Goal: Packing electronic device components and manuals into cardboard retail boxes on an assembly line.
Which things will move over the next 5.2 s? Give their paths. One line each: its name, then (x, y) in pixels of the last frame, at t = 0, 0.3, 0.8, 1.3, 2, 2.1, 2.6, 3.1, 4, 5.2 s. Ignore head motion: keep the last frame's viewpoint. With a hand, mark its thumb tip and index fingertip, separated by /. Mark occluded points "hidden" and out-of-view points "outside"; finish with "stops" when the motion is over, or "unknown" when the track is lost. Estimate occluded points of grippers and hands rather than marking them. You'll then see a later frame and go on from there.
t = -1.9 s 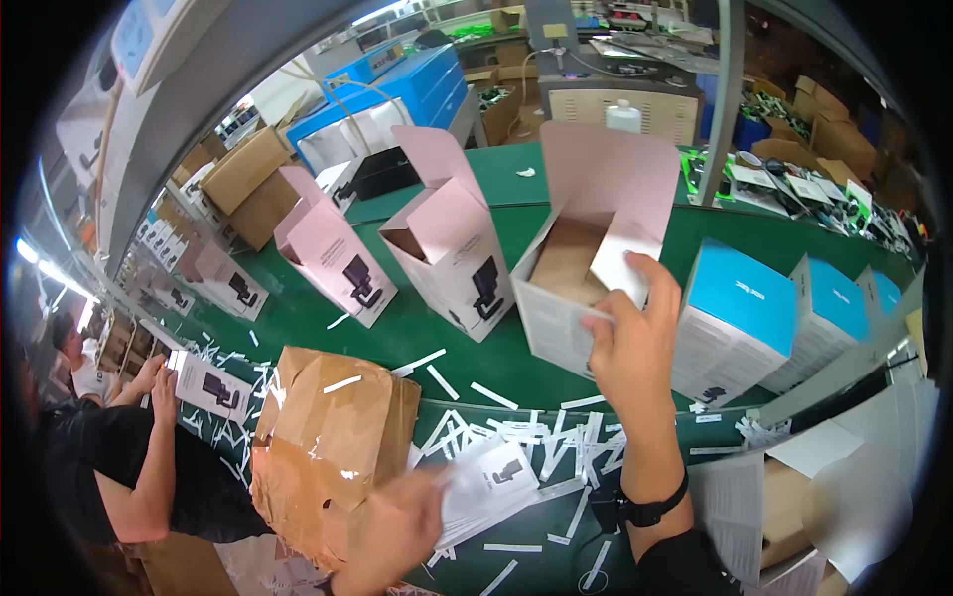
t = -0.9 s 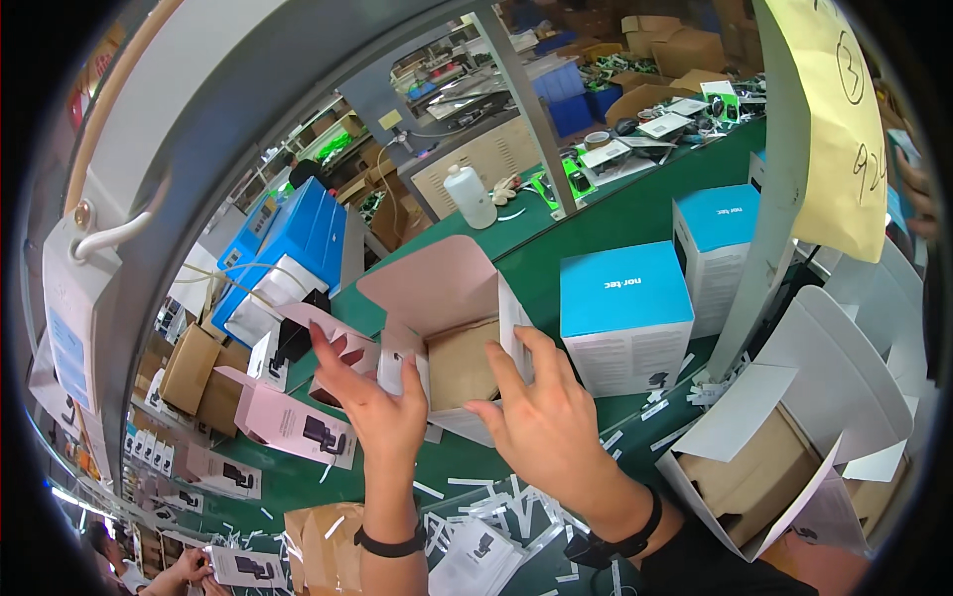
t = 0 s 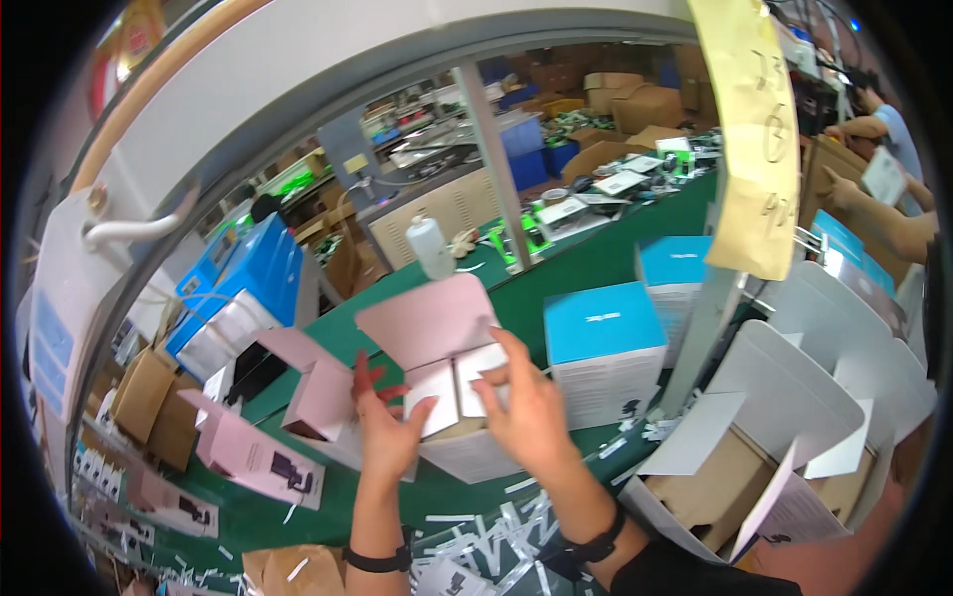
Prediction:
white retail box with blue lid: (465, 417) (456, 419) (471, 411) (498, 395) (522, 387) (544, 376) (613, 329) stops
white retail box with blue lid: (325, 410) (325, 410) (325, 410) (325, 410) (325, 410) (325, 410) (398, 404) (444, 441) (425, 441) (449, 442)
white instruction manual: (451, 580) (451, 580) (451, 580) (451, 580) (451, 580) (451, 580) outside (356, 383) (359, 431) hidden
left hand: (431, 405)/(361, 354) (430, 413)/(397, 379) (439, 418)/(415, 389) (489, 419)/(475, 393) (488, 427)/(484, 399) (492, 487)/(461, 436) outside (388, 413)/(368, 414) (377, 429)/(333, 420) (416, 437)/(385, 414)
right hand: (478, 392)/(494, 333) (467, 401)/(471, 355) (476, 405)/(485, 376) (519, 405)/(526, 386) (546, 370)/(550, 372) (562, 353)/(566, 355) (411, 411)/(404, 395) (463, 460)/(455, 447) (450, 470)/(445, 447) (467, 423)/(457, 388)

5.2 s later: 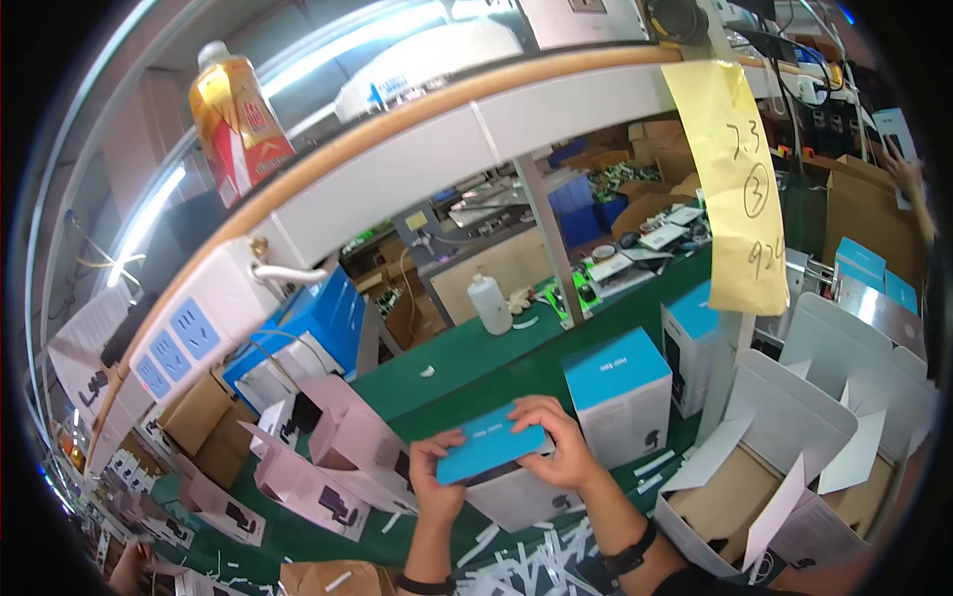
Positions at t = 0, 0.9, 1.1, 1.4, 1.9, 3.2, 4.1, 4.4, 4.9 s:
white retail box with blue lid: (503, 469) (514, 456) (514, 453) (518, 459) (537, 461) (622, 402) stops
white retail box with blue lid: (365, 459) (365, 459) (365, 459) (365, 459) (365, 459) (452, 476) (485, 452) (492, 447) (505, 444)
white instruction manual: outside outside outside outside outside outside (406, 426) (422, 429) hidden
left hand: (473, 464)/(448, 443) (501, 464)/(491, 444) (509, 475)/(500, 457) (521, 477)/(512, 461) (536, 458)/(529, 447) outside (421, 450)/(393, 430) (424, 440)/(384, 393) (485, 457)/(479, 435)
right hand: (521, 451)/(514, 420) (531, 447)/(541, 427) (534, 463)/(554, 440) (539, 469)/(560, 443) (567, 433)/(577, 423) (483, 503)/(474, 498) (510, 440)/(512, 403) (513, 439)/(502, 414) (503, 460)/(512, 442)

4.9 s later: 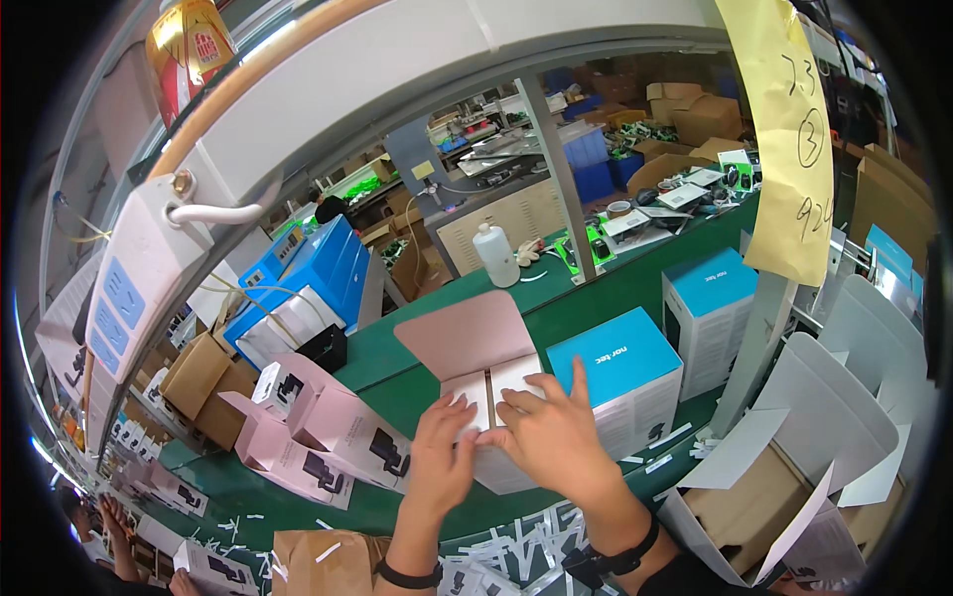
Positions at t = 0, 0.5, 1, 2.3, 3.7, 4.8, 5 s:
white retail box with blue lid: (496, 417) (502, 421) (512, 425) (541, 404) (641, 357) stops
white retail box with blue lid: (357, 438) (357, 438) (357, 438) (357, 438) (474, 453) (502, 405) (503, 398)
white instruction manual: (469, 581) (469, 581) (469, 581) (469, 581) (458, 594) (417, 361) (405, 350)
left hand: (475, 430)/(468, 405) (479, 404)/(419, 357) (489, 449)/(478, 409) (520, 428)/(514, 396) outside/(450, 591) (427, 384)/(389, 360) (428, 380)/(383, 351)
right hand: (493, 435)/(505, 414) (520, 416)/(523, 378) (515, 445)/(523, 396) (563, 416)/(553, 397) (486, 452)/(473, 445) (530, 366)/(522, 337) (537, 364)/(523, 337)

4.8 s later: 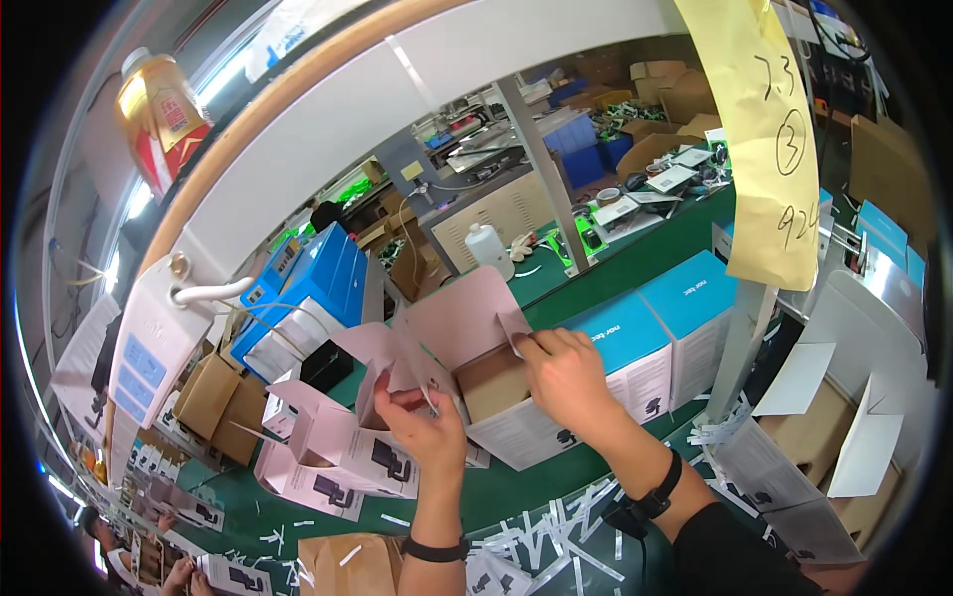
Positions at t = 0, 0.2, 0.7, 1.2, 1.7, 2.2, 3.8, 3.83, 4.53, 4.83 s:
white retail box with blue lid: (628, 358) (628, 358) (628, 358) (628, 358) (628, 358) (628, 358) (666, 308) (668, 310) (677, 296) (699, 317)
white retail box with blue lid: (506, 405) (507, 398) (514, 391) (528, 389) (532, 386) (544, 386) (587, 366) stops
white instruction manual: (421, 372) (409, 362) (444, 382) hidden hidden hidden hidden hidden hidden hidden
left hand: (433, 390)/(395, 371) (433, 386)/(387, 363) (478, 389)/(444, 354) (494, 381)/(445, 340) (532, 400)/(510, 374) (534, 397)/(528, 360) (696, 314)/(675, 284) (697, 312)/(676, 283) (709, 285)/(693, 267) (563, 355)/(577, 322)
right hand: (530, 365)/(520, 338) (537, 363)/(521, 338) (538, 376)/(534, 350) (543, 374)/(552, 362) (565, 406)/(549, 354) (577, 374)/(563, 350) (658, 507)/(649, 497) (662, 501)/(653, 490) (665, 476)/(656, 470) (590, 477)/(579, 471)

